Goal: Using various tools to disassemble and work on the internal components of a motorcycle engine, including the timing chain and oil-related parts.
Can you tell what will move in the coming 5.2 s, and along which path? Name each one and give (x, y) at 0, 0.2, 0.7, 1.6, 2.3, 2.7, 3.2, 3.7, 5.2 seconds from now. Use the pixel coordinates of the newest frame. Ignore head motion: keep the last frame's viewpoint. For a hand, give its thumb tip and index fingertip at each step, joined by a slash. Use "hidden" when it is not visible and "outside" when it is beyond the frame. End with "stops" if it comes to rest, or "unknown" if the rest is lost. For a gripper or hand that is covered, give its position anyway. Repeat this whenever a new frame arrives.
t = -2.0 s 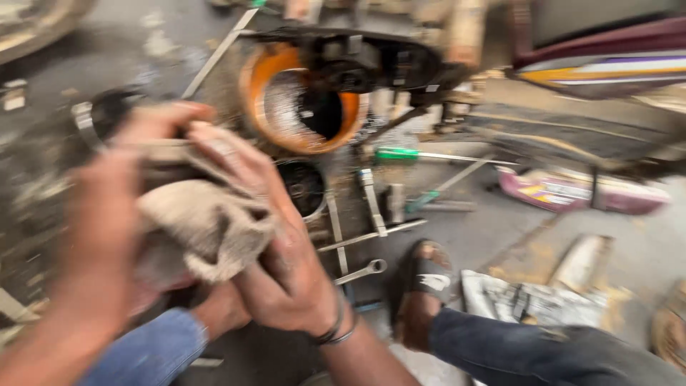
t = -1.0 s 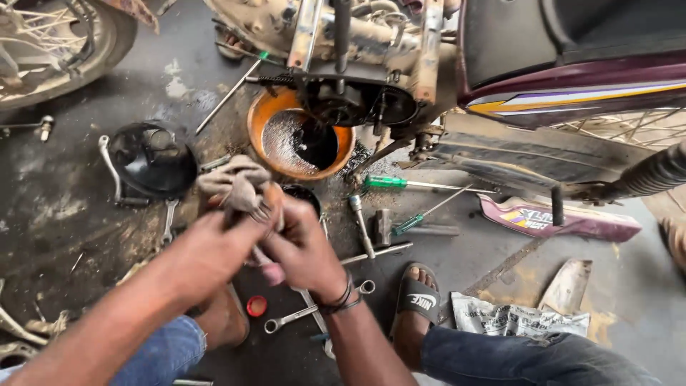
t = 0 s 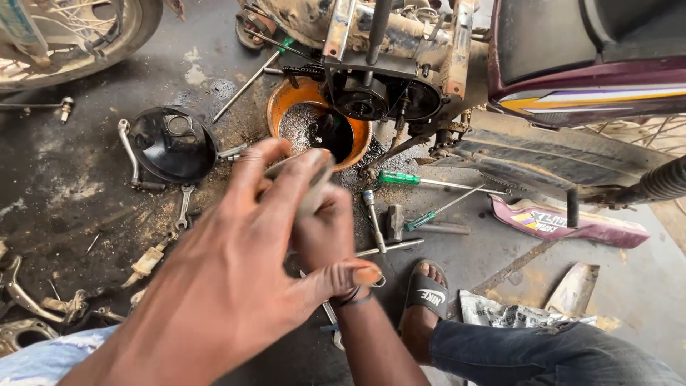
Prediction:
grey and maroon rag: (305, 188) (308, 190) (282, 180) (273, 194) (246, 194) (293, 308) (293, 283) stops
T-handle socket wrench: (378, 236) (378, 236) (378, 236) (378, 236) (378, 236) (378, 236) (389, 221) (385, 220) (375, 157)
left hand: (358, 280)/(303, 145) (318, 270)/(273, 152) (272, 258)/(252, 177) (253, 274)/(248, 262) (250, 261)/(238, 251) (247, 245)/(236, 238) (257, 243)/(245, 234) (259, 249)/(247, 242) (260, 250)/(247, 242)
right hand: (286, 204)/(285, 208) (301, 198)/(293, 193) (269, 204)/(276, 200) (291, 221)/(295, 208) (272, 229)/(266, 217) (306, 306)/(300, 292) (391, 240)/(388, 233) (376, 232)/(380, 234) (369, 160)/(367, 155)

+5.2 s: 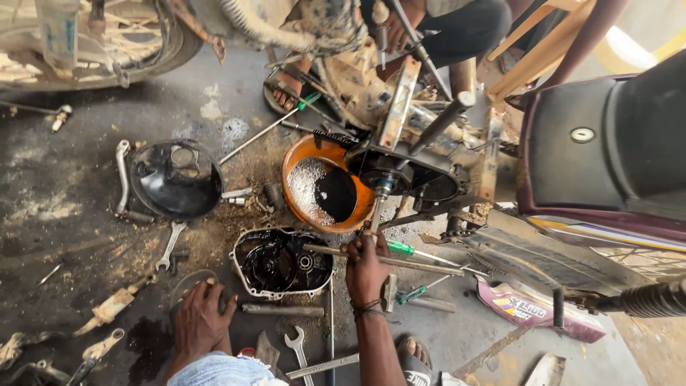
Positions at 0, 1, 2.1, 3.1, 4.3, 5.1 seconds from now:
T-handle socket wrench: (373, 231) (361, 239) (367, 251) (372, 243) (382, 233) (372, 226)
left hand: (234, 298)/(221, 288) (338, 270)/(331, 267) (328, 274)/(330, 270) (321, 273)/(329, 255) (395, 264)/(377, 214) (381, 237)/(373, 238)
right hand: (366, 231)/(364, 226) (349, 236)/(354, 229) (369, 246)/(365, 235) (366, 245)/(365, 233) (369, 234)/(361, 231) (358, 232)/(364, 236)

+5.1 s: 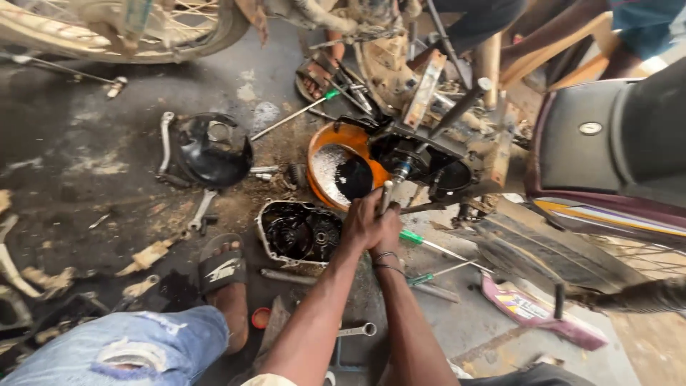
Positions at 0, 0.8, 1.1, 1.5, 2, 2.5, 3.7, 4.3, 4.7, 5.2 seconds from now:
T-handle socket wrench: (386, 202) (385, 185) (387, 192) (390, 194) (371, 212) (369, 214) (371, 206) (373, 199) (378, 199) (378, 201)
left hand: (395, 204)/(387, 207) (389, 204)/(403, 192) (404, 215)/(401, 206) (404, 220)/(415, 207) (319, 133)/(326, 150) (319, 102)/(320, 106) (296, 133)/(296, 125) (347, 133)/(336, 107) (336, 307)/(339, 248) (344, 318)/(346, 264)
right hand: (372, 207)/(377, 212) (372, 212)/(371, 214) (367, 202)/(364, 205) (371, 203)/(366, 204) (368, 209)/(364, 209) (365, 212)/(363, 209) (364, 205)/(363, 202) (366, 198)/(366, 203) (369, 196)/(371, 196) (372, 198)/(365, 199)

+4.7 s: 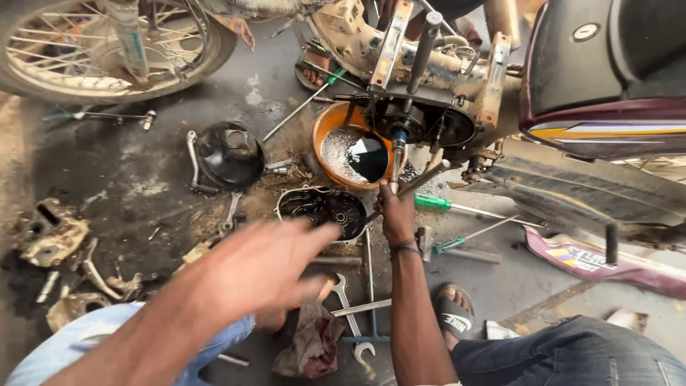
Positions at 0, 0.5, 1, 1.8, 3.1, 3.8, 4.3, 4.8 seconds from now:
T-handle socket wrench: (393, 180) (392, 182) (385, 183) (391, 190) (395, 184) (385, 183) (376, 193) (378, 186)
thick metal pipe: (337, 261) (337, 261) (337, 261) (337, 261) (469, 253) (448, 238) (432, 227) hidden
left hand: (327, 282)/(330, 228) (343, 293)/(346, 244) (343, 257)/(325, 231) (338, 183)/(346, 194) (343, 179)/(352, 191) (333, 176)/(342, 188) (328, 175)/(338, 182) (330, 168)/(338, 184)
right hand: (382, 179)/(386, 178) (385, 179)/(379, 182) (392, 180)/(380, 176) (394, 184)/(377, 180) (450, 275)/(467, 266) (523, 265)/(526, 261) (413, 248)/(412, 260) (556, 316)/(553, 308)

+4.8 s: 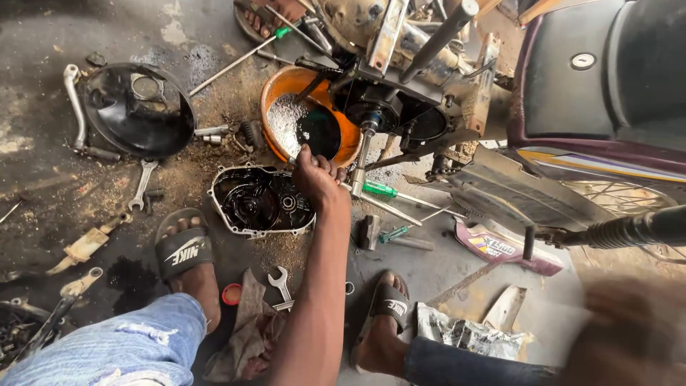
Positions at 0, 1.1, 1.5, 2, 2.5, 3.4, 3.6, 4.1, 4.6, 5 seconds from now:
T-handle socket wrench: (359, 174) (343, 192) (347, 215) (351, 245) (376, 247) (379, 232) (381, 230) (404, 251) (390, 287) (383, 264)
thick metal pipe: hidden (338, 283) (363, 252) (345, 274) stops
left hand: (303, 146)/(312, 167) (303, 152)/(312, 182) (340, 151)/(348, 187) (416, 203)/(391, 195) (334, 135)/(333, 131) (272, 55)/(274, 49) (246, 90)/(244, 82) (301, 139)/(289, 117) (383, 168)/(387, 130) (341, 254)/(349, 219)
right hand: (480, 292)/(477, 285) (336, 301)/(342, 306) (343, 260)/(381, 234) (361, 267)/(367, 260) (361, 259)/(363, 257) (357, 254)/(359, 251) (355, 254)/(358, 250) (349, 254)/(351, 250) (321, 271)/(327, 260) (318, 259)/(320, 250)

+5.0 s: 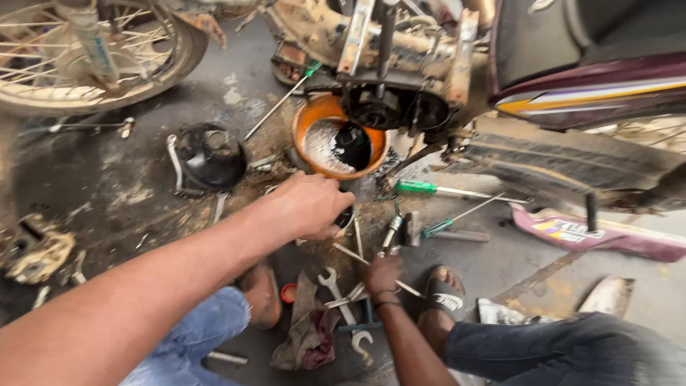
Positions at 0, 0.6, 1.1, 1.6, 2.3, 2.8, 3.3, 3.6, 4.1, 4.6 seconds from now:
grey and maroon rag: (307, 330) (299, 330) (314, 251) (323, 184) (360, 198) (311, 177) (360, 174) (318, 201) (302, 237) (345, 181)
T-handle socket wrench: (384, 252) (391, 232) stops
left hand: (330, 238)/(337, 209) (329, 239)/(336, 206) (310, 234)/(315, 201) (333, 172)/(330, 166) (383, 205)/(357, 207) (342, 208)/(332, 180) (333, 225)/(330, 201) (327, 221)/(323, 208) (355, 215)/(356, 163) (351, 214)/(342, 163)
right hand: (358, 268)/(360, 260) (315, 327)/(310, 310) (327, 225)/(323, 217) (385, 182)/(380, 169) (375, 186)/(361, 184) (322, 198)/(323, 174) (365, 185)/(350, 174) (336, 197)/(324, 200) (314, 220)/(310, 217) (328, 208)/(324, 197)

